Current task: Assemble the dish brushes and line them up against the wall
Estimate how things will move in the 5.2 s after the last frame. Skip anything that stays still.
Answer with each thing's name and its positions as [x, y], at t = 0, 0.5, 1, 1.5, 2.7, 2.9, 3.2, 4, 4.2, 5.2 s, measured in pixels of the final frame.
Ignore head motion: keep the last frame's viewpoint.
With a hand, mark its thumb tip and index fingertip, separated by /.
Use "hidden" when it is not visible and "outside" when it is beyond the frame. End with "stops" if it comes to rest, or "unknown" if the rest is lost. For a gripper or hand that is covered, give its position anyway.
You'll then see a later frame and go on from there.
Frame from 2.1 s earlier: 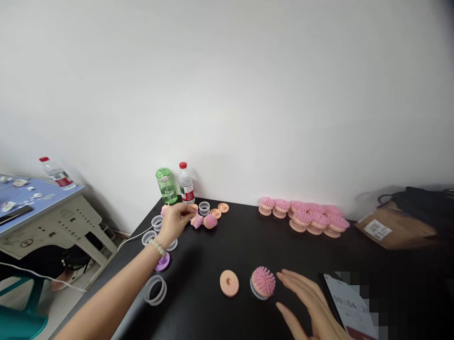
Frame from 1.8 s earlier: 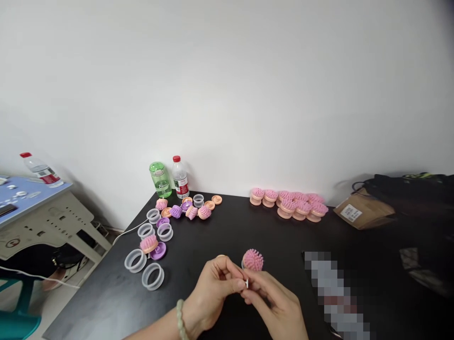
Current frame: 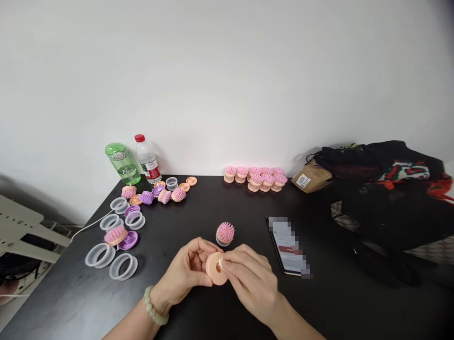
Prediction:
peach round lid: [216, 268] [215, 269] [217, 272] [215, 270] [223, 269] [238, 247] [251, 228] [232, 237] [230, 239] [227, 246]
pink brush head with clear body: [225, 233] [225, 233] [225, 233] [225, 233] [225, 233] [225, 233] [224, 233] [213, 236] [212, 236] [213, 240]
left hand: [216, 289]/[215, 253] [215, 288]/[214, 253] [216, 292]/[215, 257] [215, 292]/[214, 257] [226, 282]/[220, 257] [221, 257]/[217, 237] [229, 251]/[226, 221] [217, 239]/[215, 230] [216, 240]/[214, 231] [212, 232]/[219, 236]
right hand: [231, 261]/[219, 268] [231, 270]/[217, 274] [230, 270]/[221, 278] [231, 269]/[220, 278] [232, 284]/[225, 277] [242, 260]/[235, 239] [252, 237]/[250, 220] [231, 246]/[228, 227] [229, 249]/[229, 228] [230, 252]/[225, 236]

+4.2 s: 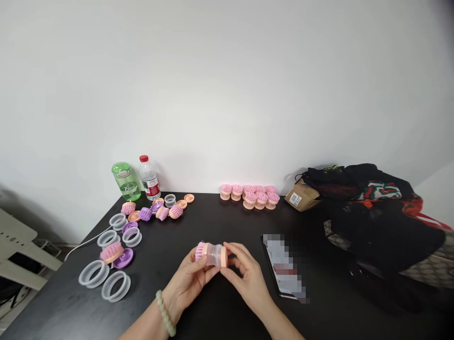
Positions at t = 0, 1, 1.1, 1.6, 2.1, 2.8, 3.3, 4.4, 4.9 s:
peach round lid: [224, 257] [220, 263] [219, 264] [223, 262] [220, 258] [228, 264] [231, 266] hidden [237, 206]
pink brush head with clear body: [206, 253] [206, 257] [205, 258] [207, 258] [205, 255] [211, 260] [212, 264] [238, 198] [239, 199]
peach round lid: [182, 204] [182, 204] [182, 204] [182, 204] [182, 204] [182, 204] [182, 204] [182, 204] [187, 212]
left hand: [209, 256]/[208, 248] [206, 248]/[213, 253] [206, 249]/[212, 254] [212, 259]/[212, 254] [212, 261]/[210, 250] [219, 278]/[217, 253] [223, 282]/[216, 253] [243, 197]/[240, 192] [203, 202]/[201, 195]
right hand: [222, 266]/[222, 245] [223, 269]/[217, 252] [226, 268]/[216, 255] [222, 270]/[222, 251] [221, 271]/[221, 244] [224, 267]/[232, 273] [226, 261]/[229, 274] [225, 271]/[224, 251] unknown

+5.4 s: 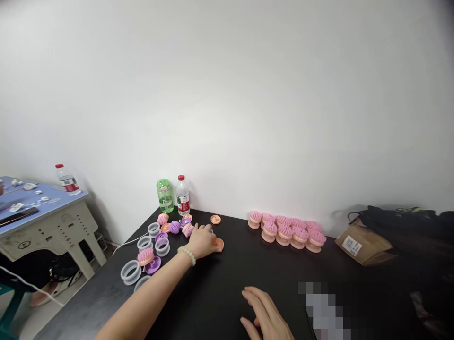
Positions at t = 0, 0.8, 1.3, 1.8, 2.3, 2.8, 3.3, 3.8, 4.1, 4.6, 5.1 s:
peach round lid: [218, 245] [219, 272] stops
clear plastic brush body: [200, 231] [205, 262] [236, 308] [240, 315] [240, 315] [243, 314] [234, 310] [235, 320] [238, 332] [234, 334] [235, 312]
pink bristle brush head: [202, 229] [202, 229] [202, 229] [200, 267] [258, 292] [252, 297] [252, 305] [254, 314] [255, 320] [253, 324] [256, 310]
left hand: [221, 250]/[216, 244] [204, 267]/[207, 257] [233, 317]/[231, 282] [200, 276]/[207, 259] [250, 308]/[244, 278] [254, 338]/[247, 302] [251, 331]/[239, 302] [250, 337]/[235, 302] [245, 325]/[237, 304] [232, 304]/[249, 318] [250, 332]/[236, 303]
right hand: [250, 314]/[241, 293] [249, 310]/[240, 291] [243, 325]/[234, 289] [251, 321]/[246, 276] [260, 302]/[260, 283] [251, 302]/[254, 287] [251, 316]/[255, 284] [255, 328]/[256, 284] [257, 336]/[254, 289] outside/[247, 300] [258, 324]/[254, 288]

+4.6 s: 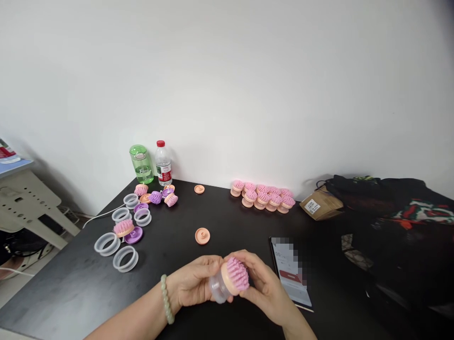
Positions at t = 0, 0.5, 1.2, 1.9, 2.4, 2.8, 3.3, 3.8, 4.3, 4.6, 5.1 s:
peach round lid: [202, 235] [202, 235] [202, 235] [202, 235] [202, 235] [202, 235] [202, 235] [202, 235] [214, 247] [223, 248] [224, 250]
clear plastic brush body: [219, 286] [220, 269] [219, 280] [222, 273] [225, 271] [222, 269] [224, 261] [194, 230] [207, 238] [216, 246] [216, 247]
pink bristle brush head: [236, 276] [236, 264] [238, 274] [237, 267] [239, 265] [236, 266] [237, 268] [186, 220] [196, 233] [205, 242] [206, 243]
left hand: [218, 264]/[231, 271] [233, 283]/[220, 261] [224, 254]/[228, 276] [236, 286]/[227, 264] [229, 279]/[230, 267] [233, 280]/[225, 266] [226, 269]/[236, 252] [193, 225]/[188, 211] [206, 237]/[198, 223] [213, 251]/[206, 234] [213, 247]/[212, 239]
right hand: [239, 289]/[231, 258] [239, 275]/[237, 247] [240, 286]/[232, 258] [230, 272]/[232, 252] [232, 263]/[235, 246] [231, 268]/[235, 246] [244, 249]/[233, 249] [203, 254]/[205, 229] [213, 257]/[213, 235] [221, 256]/[226, 232] [224, 258]/[222, 238]

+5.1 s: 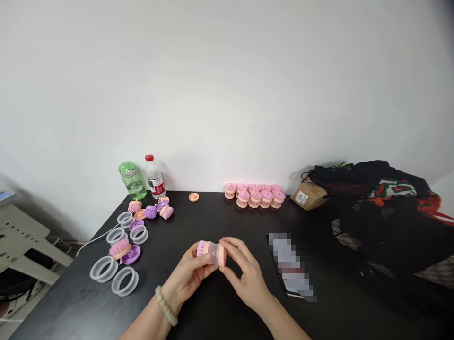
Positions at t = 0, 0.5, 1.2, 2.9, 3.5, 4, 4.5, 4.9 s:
peach round lid: [222, 255] [221, 254] [233, 260] [231, 204] stops
clear plastic brush body: [214, 253] [212, 258] [225, 260] hidden [228, 202] stops
pink bristle brush head: [204, 250] [206, 252] [213, 261] [231, 197] stops
clear plastic brush body: [139, 234] [139, 234] [139, 234] [139, 234] [139, 234] [153, 237] [167, 239] [179, 243]
purple bristle brush head: [162, 206] [162, 206] [162, 206] [162, 206] [173, 211] [199, 237] stops
left hand: [212, 254]/[211, 246] [210, 244]/[219, 259] [229, 280]/[220, 250] [228, 208]/[225, 193] [182, 230]/[180, 213] [161, 238]/[162, 222] [161, 252]/[171, 236] [158, 254]/[166, 235]
right hand: [224, 263]/[220, 243] [234, 264]/[214, 257] [229, 248]/[225, 259] unknown

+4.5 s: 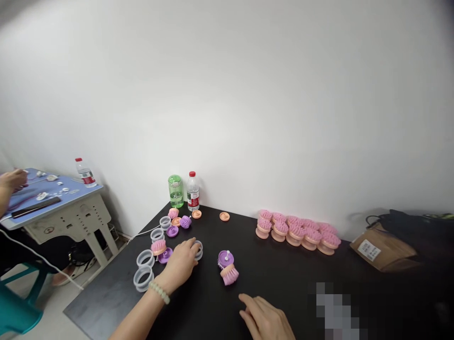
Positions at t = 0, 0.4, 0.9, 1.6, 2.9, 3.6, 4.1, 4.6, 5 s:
pink bristle brush head: [229, 274] [229, 274] [233, 273] [257, 285] [254, 297] [257, 296] [253, 295] [249, 295] [241, 290]
clear plastic brush body: [196, 249] [207, 257] [209, 257] [235, 276] [236, 292] [239, 287] [236, 289] [233, 291] [228, 291]
left hand: [190, 260]/[200, 248] [188, 261]/[197, 244] [209, 263]/[215, 248] [239, 287]/[242, 265] [246, 319]/[247, 282] [232, 291]/[239, 263] unknown

